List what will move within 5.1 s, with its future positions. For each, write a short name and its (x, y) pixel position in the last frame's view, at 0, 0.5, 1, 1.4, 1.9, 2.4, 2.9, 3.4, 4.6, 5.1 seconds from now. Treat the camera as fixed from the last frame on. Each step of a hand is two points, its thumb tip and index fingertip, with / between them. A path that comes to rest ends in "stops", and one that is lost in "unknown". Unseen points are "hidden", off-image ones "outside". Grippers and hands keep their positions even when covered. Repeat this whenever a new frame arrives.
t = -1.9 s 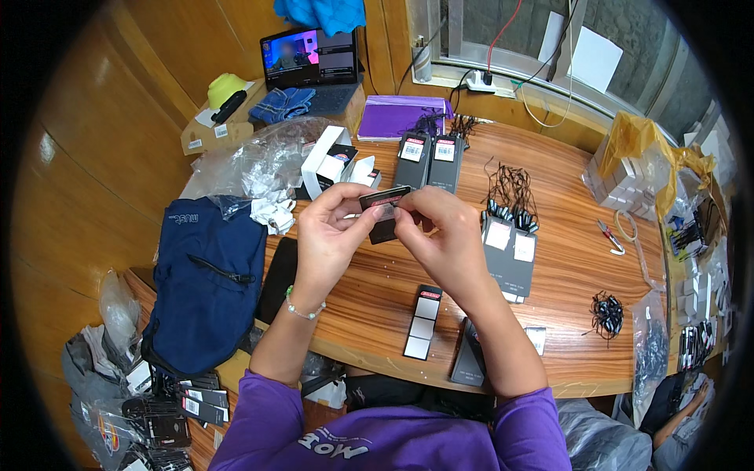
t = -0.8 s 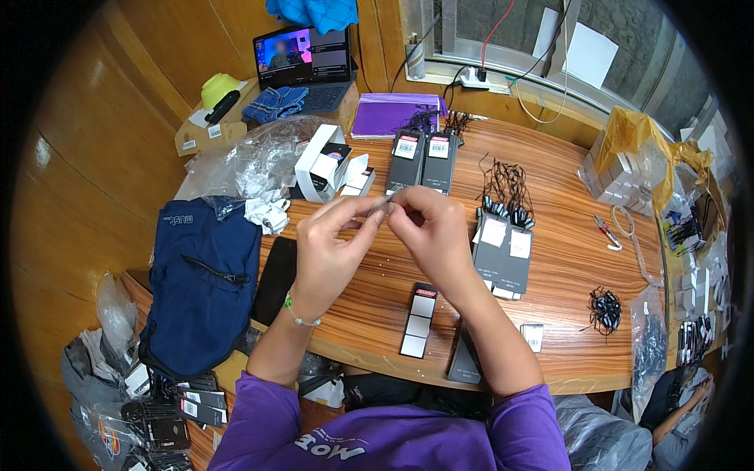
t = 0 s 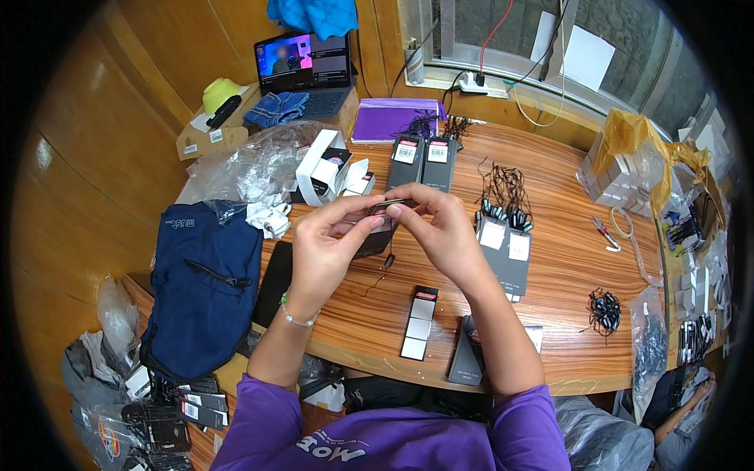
black hang tag with barcode label: (377, 232) (390, 233) (405, 241) (421, 265) (522, 263) (485, 261) (429, 219) (396, 279) (400, 251) (421, 249)
black tag cord with plastic seal: (388, 261) (400, 256) (405, 265) (450, 224) (549, 209) hidden hidden hidden (390, 246) (426, 216)
long tag with white panels: (418, 323) (418, 323) (418, 323) (418, 323) (418, 323) (410, 300) (396, 234) (389, 235) (346, 196) (397, 244)
left hand: (376, 218)/(379, 196) (377, 235)/(389, 228) (383, 241)/(395, 233) (415, 255)/(422, 227) (417, 314)/(420, 279) (408, 273)/(416, 256) (378, 225)/(370, 203) (376, 228)/(373, 209) (369, 238)/(383, 228) (384, 235)/(385, 227)
right hand: (388, 209)/(388, 202) (406, 225)/(401, 229) (410, 216)/(409, 226) (502, 159)/(490, 162) (574, 179)/(573, 143) (523, 179)/(521, 150) (414, 210)/(413, 195) (399, 219)/(404, 204) (399, 210)/(394, 211) (490, 160)/(479, 162)

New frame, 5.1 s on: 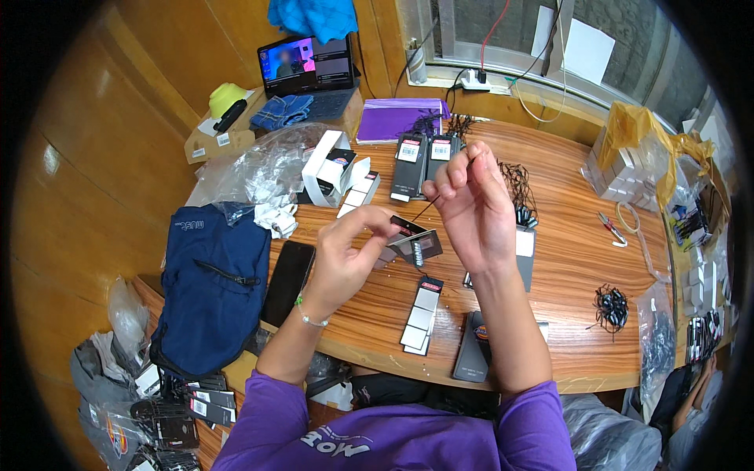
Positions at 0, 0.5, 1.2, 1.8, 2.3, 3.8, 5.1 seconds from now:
black hang tag with barcode label: (421, 245) (428, 243) (398, 247) (399, 257) (396, 265) (414, 248) (417, 255)
black tag cord with plastic seal: (424, 212) (433, 212) (384, 222) (383, 222) (386, 239) (430, 175) (440, 188)
long tag with white panels: (395, 239) (420, 233) (399, 252) hidden hidden hidden hidden
left hand: (386, 232)/(386, 224) (429, 261)/(418, 231) (372, 218)/(369, 207) (372, 221)/(370, 210) (377, 231)/(378, 221) (417, 233)/(392, 194) (423, 239)/(420, 207)
right hand: (486, 155)/(475, 157) (496, 153)/(489, 153) (409, 204)/(408, 182) (399, 228)/(400, 209) (393, 240)/(396, 222) (438, 170)/(417, 177) (468, 155)/(454, 154)

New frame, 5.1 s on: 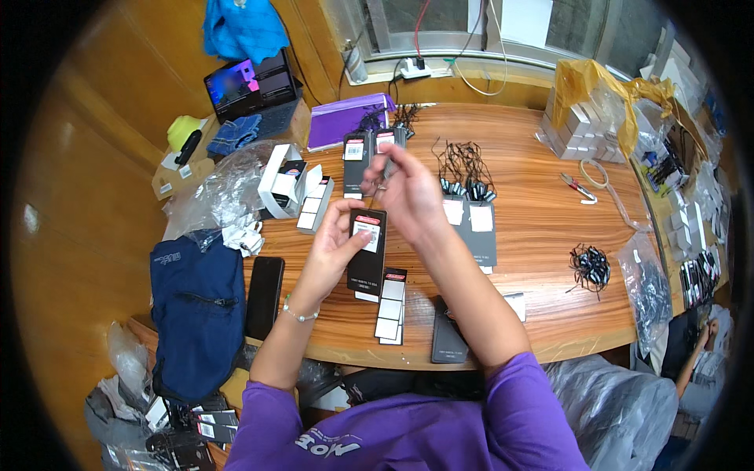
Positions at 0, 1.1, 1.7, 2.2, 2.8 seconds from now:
black hang tag with barcode label: (366, 251) (478, 234) stops
black tag cord with plastic seal: (379, 183) (469, 178) hidden hidden hidden
black hang tag with Dickies logo: (449, 333) (449, 333) (449, 333) (448, 328) (432, 319)
small barcode label: (515, 306) (515, 306) (515, 306) (519, 305) (434, 309)
left hand: (372, 234)/(365, 204) (474, 225)/(464, 193) (451, 337)/(449, 290) (449, 322)/(443, 295) (421, 311)/(417, 284)
right hand: (400, 145)/(387, 147) (461, 114)/(458, 117) (515, 282)/(514, 269) (521, 308)/(524, 297) (574, 278)/(573, 275)

